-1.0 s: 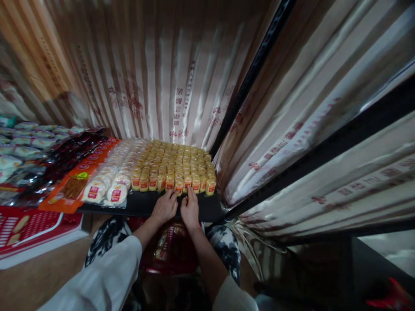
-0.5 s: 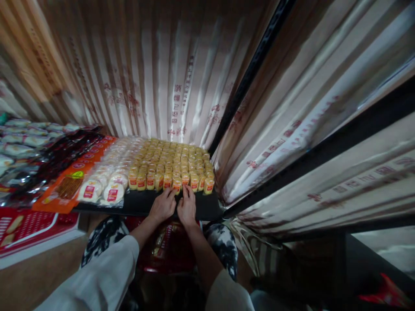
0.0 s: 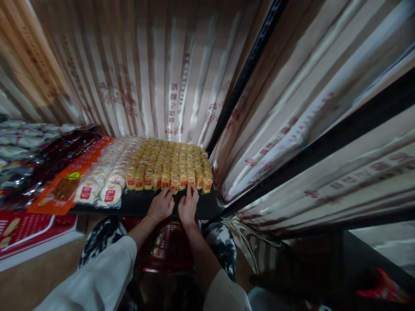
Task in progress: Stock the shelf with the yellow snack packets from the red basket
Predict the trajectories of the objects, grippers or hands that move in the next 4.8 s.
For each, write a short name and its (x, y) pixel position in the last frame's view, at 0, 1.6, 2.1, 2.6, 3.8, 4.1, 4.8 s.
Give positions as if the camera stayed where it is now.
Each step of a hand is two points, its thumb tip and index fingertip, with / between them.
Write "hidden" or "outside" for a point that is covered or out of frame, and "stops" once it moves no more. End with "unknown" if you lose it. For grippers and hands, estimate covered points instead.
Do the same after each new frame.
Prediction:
yellow snack packet: hidden hidden hidden hidden (175, 210) (191, 197) (197, 188)

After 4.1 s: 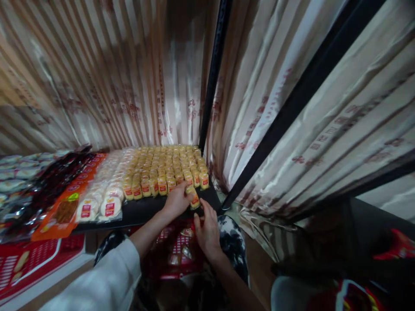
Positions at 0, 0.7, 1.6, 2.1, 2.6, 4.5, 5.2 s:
yellow snack packet: (193, 197) (201, 184) (198, 184) stops
left hand: (190, 194)/(191, 184) (201, 183)/(202, 177) (197, 181)/(197, 175) (197, 181)/(196, 178) (198, 190)/(200, 183) unknown
right hand: (198, 215)/(199, 200) (207, 198)/(208, 187) (204, 197)/(205, 184) stops

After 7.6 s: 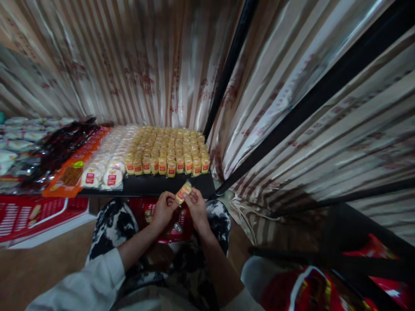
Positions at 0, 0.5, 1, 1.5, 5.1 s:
yellow snack packet: (184, 193) (184, 179) (180, 171) stops
left hand: (177, 201)/(174, 200) (179, 193)/(183, 186) (179, 189)/(182, 179) (177, 188)/(180, 176) (156, 214)/(157, 214)
right hand: (184, 194)/(187, 189) (186, 179)/(189, 172) (184, 175)/(185, 171) (185, 178)/(183, 169) (167, 209)/(167, 206)

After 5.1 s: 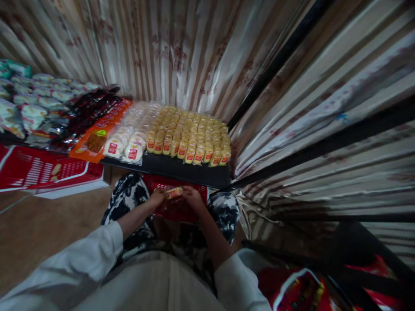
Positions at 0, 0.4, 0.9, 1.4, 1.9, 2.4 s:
yellow snack packet: (174, 193) (183, 192) (204, 173) (207, 165) (210, 162) (211, 159)
left hand: (170, 194)/(171, 194) (181, 199)/(182, 193) (201, 179)/(201, 176) (206, 166)/(204, 166) (208, 164)/(205, 162) (210, 163)/(205, 160)
right hand: (181, 192)/(180, 189) (188, 188)/(188, 183) (203, 178)/(205, 172) (212, 169)/(213, 162) (216, 173)/(214, 160) (216, 174)/(216, 162)

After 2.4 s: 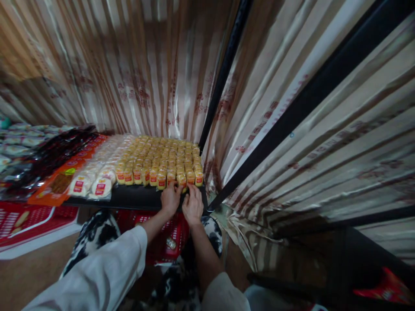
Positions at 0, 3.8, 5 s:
yellow snack packet: hidden (142, 226) (135, 201)
left hand: (180, 186)/(177, 184) (143, 223)/(147, 224) (133, 207)/(136, 201)
right hand: (189, 197)/(187, 184) (147, 230)/(147, 227) (137, 198)/(138, 187)

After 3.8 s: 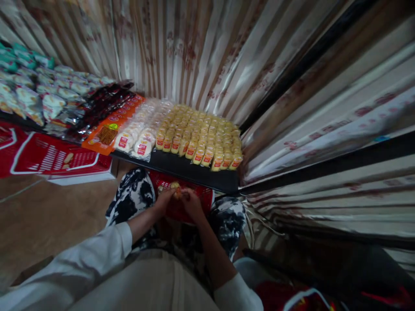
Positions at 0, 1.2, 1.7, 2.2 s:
yellow snack packet: (176, 191) (177, 168) (185, 157) (191, 154)
left hand: (177, 189)/(180, 190) (174, 174)/(175, 169) (182, 162)/(182, 156) (187, 159)/(186, 153)
right hand: (181, 196)/(180, 193) (182, 167)/(183, 157) (196, 168)/(194, 157) (199, 170)/(198, 158)

